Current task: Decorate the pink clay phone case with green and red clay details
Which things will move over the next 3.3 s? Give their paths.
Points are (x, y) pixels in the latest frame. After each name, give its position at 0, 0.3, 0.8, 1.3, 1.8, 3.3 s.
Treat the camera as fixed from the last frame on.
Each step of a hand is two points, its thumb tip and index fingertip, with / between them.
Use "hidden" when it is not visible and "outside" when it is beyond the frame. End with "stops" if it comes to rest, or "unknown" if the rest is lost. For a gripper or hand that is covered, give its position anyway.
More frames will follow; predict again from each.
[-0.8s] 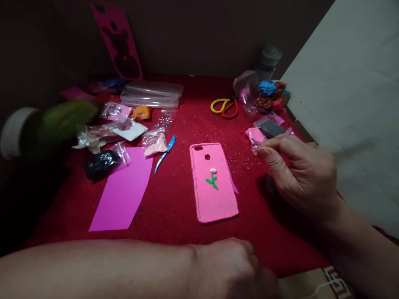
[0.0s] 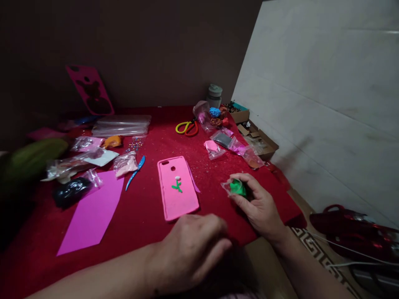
green clay in clear plastic bag: (236, 188) (239, 210) (232, 220) (234, 227) (232, 230) (238, 220)
left hand: (226, 243)/(225, 244) (218, 217)/(228, 217) (215, 220)/(220, 216) (220, 221)/(221, 224) (221, 217)/(222, 224) (216, 209)/(212, 221)
right hand: (231, 192)/(231, 179) (229, 214)/(229, 190) (225, 222)/(225, 195) (226, 227)/(219, 212) (226, 229)/(220, 219) (227, 214)/(225, 211)

